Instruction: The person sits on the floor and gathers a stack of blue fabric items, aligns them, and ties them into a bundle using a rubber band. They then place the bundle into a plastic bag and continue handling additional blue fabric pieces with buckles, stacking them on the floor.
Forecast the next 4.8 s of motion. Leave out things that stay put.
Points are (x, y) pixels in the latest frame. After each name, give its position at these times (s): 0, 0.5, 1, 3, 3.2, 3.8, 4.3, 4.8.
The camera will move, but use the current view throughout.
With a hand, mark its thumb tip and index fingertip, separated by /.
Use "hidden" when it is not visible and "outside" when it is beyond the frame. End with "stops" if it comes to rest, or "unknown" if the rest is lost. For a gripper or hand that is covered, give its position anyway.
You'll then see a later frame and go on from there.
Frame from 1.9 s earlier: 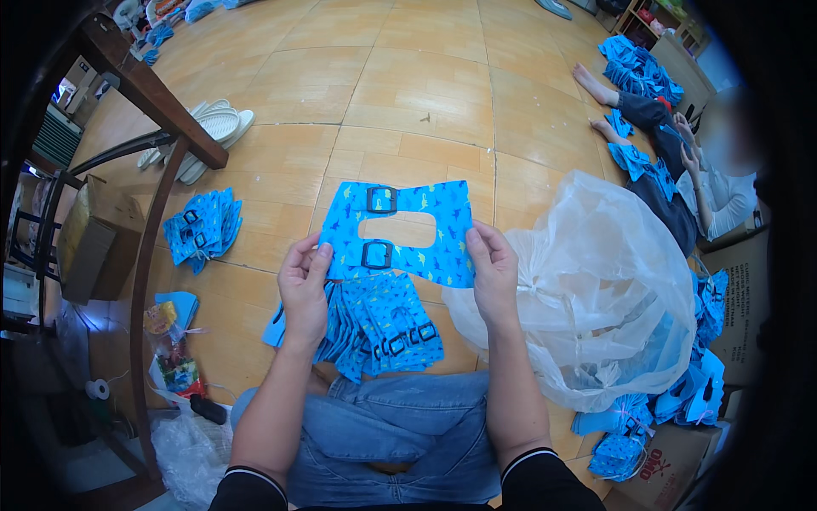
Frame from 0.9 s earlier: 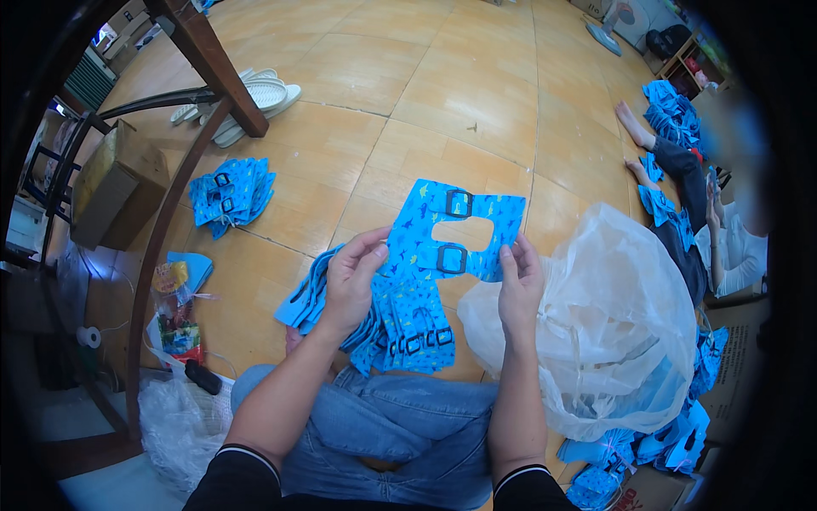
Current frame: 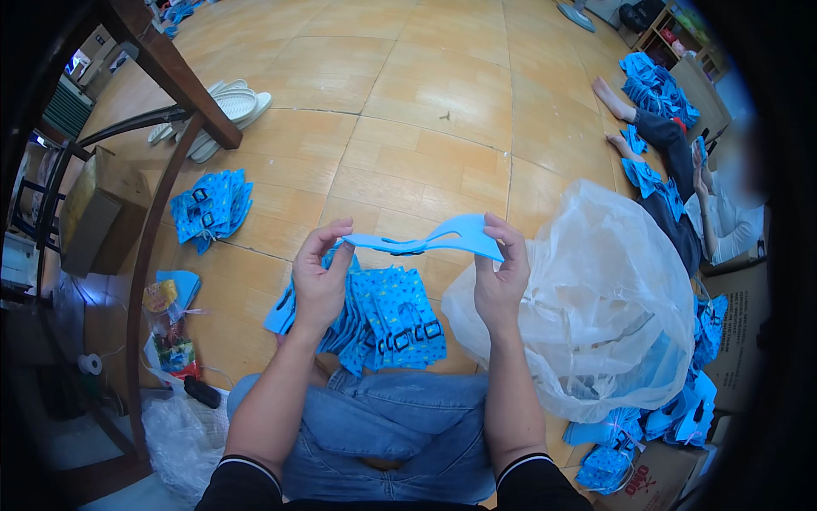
blue patterned fabric piece with buckles: (421, 241) (423, 244) (426, 245) (434, 218) stops
blue patterned fabric piece with buckles: (414, 314) (414, 314) (414, 314) (414, 314) (408, 318) (437, 276) (409, 255) (402, 250)
left hand: (350, 243)/(349, 230) (346, 244)/(347, 230) (348, 243)/(349, 231) (367, 254)/(367, 238) (365, 246)/(366, 234) (386, 260)/(385, 232) (375, 276)/(386, 262) (358, 263)/(363, 249)
right hand: (475, 243)/(485, 230) (471, 245)/(486, 230) (469, 246)/(486, 230) (453, 266)/(465, 247) (412, 312)/(421, 276) (441, 267)/(446, 263) (440, 251)/(464, 217) (460, 246)/(464, 232)

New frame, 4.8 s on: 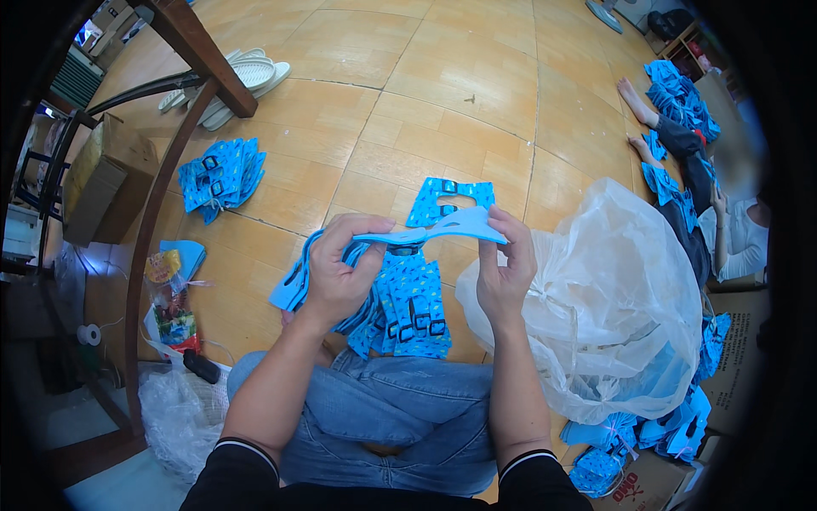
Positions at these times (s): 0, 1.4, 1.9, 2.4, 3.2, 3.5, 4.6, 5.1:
blue patterned fabric piece with buckles: (428, 231) (428, 212) (446, 193) (449, 197) (429, 225) (427, 223) (440, 249) (439, 243)
left hand: (377, 242)/(385, 228) (352, 205)/(362, 218) (358, 221)/(368, 213) (383, 228)/(385, 198) (413, 248)/(429, 233) (409, 245)/(423, 229) (424, 261)/(437, 252) (423, 259)/(436, 249)
right hand: (484, 232)/(489, 219) (506, 223)/(479, 225) (497, 225)/(495, 209) (495, 229)/(506, 200) (460, 234)/(441, 223) (451, 241)/(444, 225) (444, 246)/(447, 222) (452, 237)/(435, 226)

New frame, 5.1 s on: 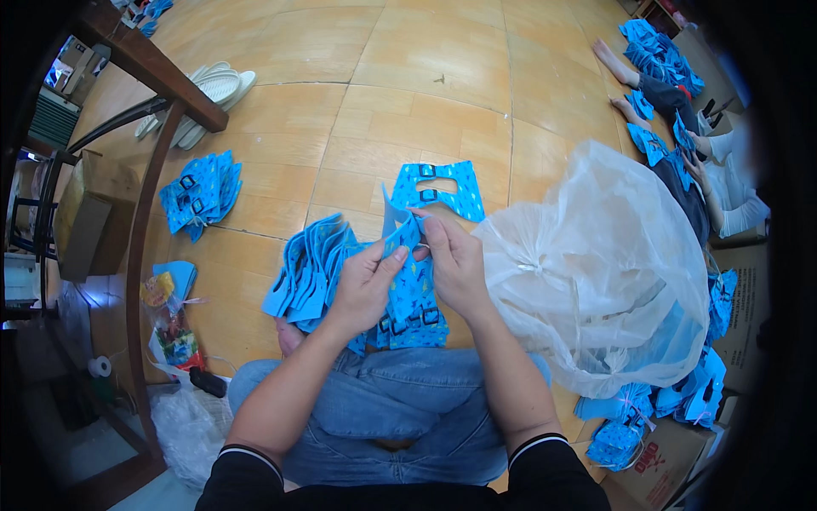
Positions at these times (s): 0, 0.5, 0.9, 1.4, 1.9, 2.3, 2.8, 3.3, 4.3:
blue patterned fabric piece with buckles: (405, 233) (407, 204) (411, 197) (433, 190) stops
blue patterned fabric piece with buckles: (415, 307) (415, 307) (415, 307) (415, 307) (387, 302) (385, 271) (379, 213) (403, 189) (352, 203)
left hand: (400, 249)/(414, 237) (354, 214)/(365, 211) (345, 209)/(357, 211) (358, 210)/(365, 209) (340, 200)/(349, 198) (345, 202)/(366, 195) (355, 212)/(363, 197) (333, 216)/(346, 197) (366, 224)/(380, 206)
right hand: (427, 223)/(410, 214) (468, 206)/(463, 210) (478, 192)/(470, 205) (479, 180)/(487, 173) (419, 301)/(436, 262) (447, 248)/(483, 214) (462, 208)/(471, 186) (476, 201)/(468, 193) (417, 236)/(431, 202)

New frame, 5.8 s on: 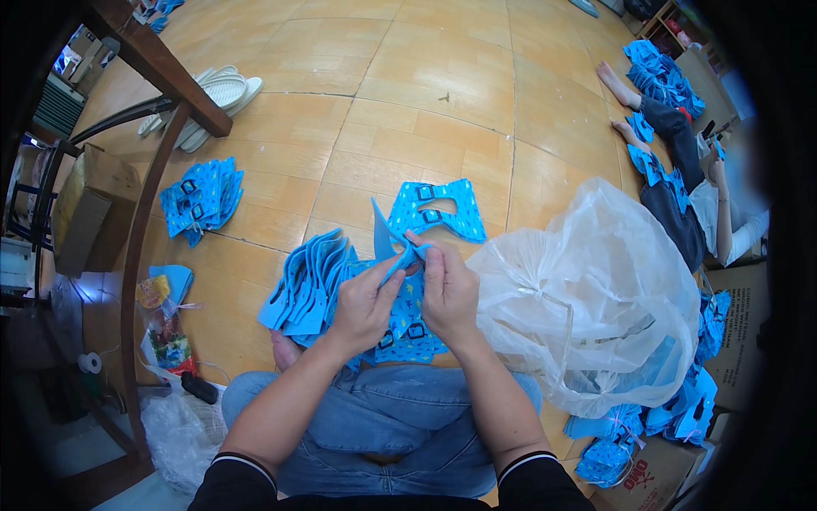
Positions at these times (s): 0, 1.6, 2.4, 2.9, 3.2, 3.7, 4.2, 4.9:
blue patterned fabric piece with buckles: (402, 253) (407, 234) (408, 241) (408, 205) (399, 215) (438, 206) (423, 208) (423, 208)
blue patterned fabric piece with buckles: (406, 322) (406, 322) (406, 322) (406, 322) (406, 322) (406, 322) (395, 308) (402, 246)
left hand: (402, 274)/(409, 254) (348, 244)/(357, 226) (347, 235)/(349, 224) (347, 231)/(359, 225) (329, 225)/(353, 238) (361, 236)/(367, 223) (354, 228)/(361, 219) (341, 227)/(377, 222)
right hand: (426, 252)/(416, 239) (473, 239)/(474, 218) (465, 235)/(471, 222) (487, 219)/(467, 214) (489, 217)/(466, 213) (487, 222)/(490, 212) (408, 299)/(414, 268) (441, 231)/(453, 229)

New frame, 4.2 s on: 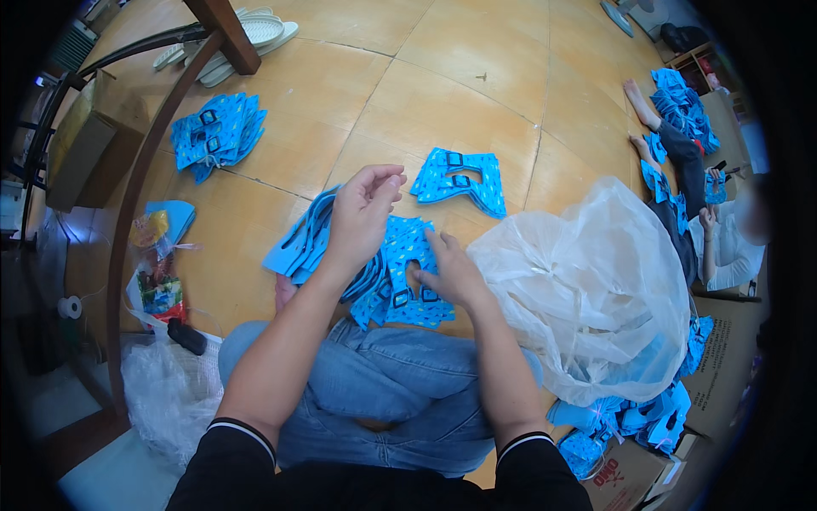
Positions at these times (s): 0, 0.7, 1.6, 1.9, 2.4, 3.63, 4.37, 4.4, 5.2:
blue patterned fabric piece with buckles: (414, 268) (483, 191) (509, 180) (519, 183) (514, 183) (513, 155) (521, 149) (526, 147) (491, 176)
left hand: (396, 178)/(401, 171) (388, 172)/(420, 176) (405, 191)/(401, 179) (409, 194)/(406, 177) (411, 196)/(410, 180) (387, 174)/(396, 171) (380, 179)/(394, 171) (382, 180)/(395, 171) (427, 215)/(428, 198)
right hand: (425, 262)/(433, 232) (476, 197)/(485, 198) (492, 205)/(515, 190) (494, 206)/(524, 181) (494, 207)/(521, 181) (518, 194)/(518, 177) (531, 207)/(514, 200) (536, 210)/(520, 202) (441, 219)/(451, 186)

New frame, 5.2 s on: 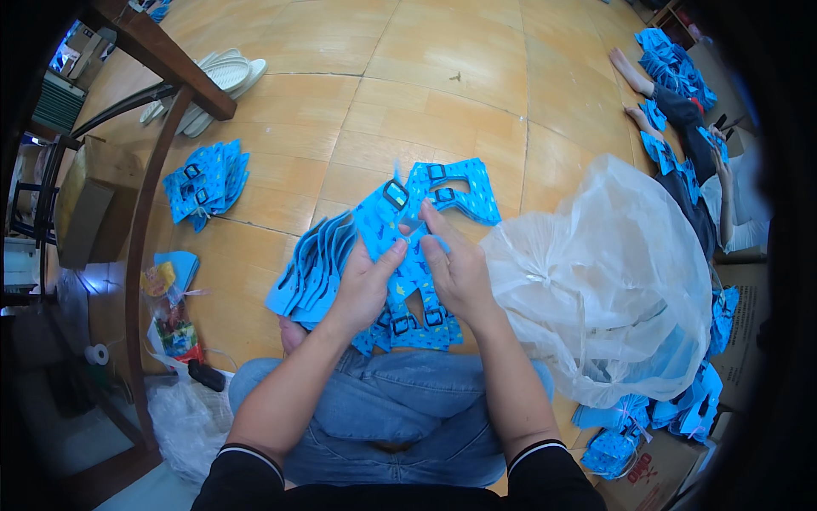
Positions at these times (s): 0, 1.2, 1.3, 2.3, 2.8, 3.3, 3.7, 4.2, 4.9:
blue patterned fabric piece with buckles: (398, 222) (410, 256) (412, 256) (406, 249) (402, 260) (442, 203) (441, 184) (433, 169) (436, 186)
left hand: (401, 242)/(402, 223) (417, 262)/(418, 255) (420, 263)/(424, 259) (414, 260)/(417, 241) (407, 264)/(412, 242) (379, 233)/(378, 211) (373, 221)/(365, 194) (363, 216)/(360, 196) (340, 205)/(344, 196)
right hand: (416, 244)/(424, 207) (430, 235)/(418, 237) (439, 228)/(424, 241) (447, 225)/(435, 245) (474, 215)/(442, 229) (499, 203)/(492, 188) (505, 193)/(509, 174) (507, 197)/(505, 177) (428, 271)/(432, 244)

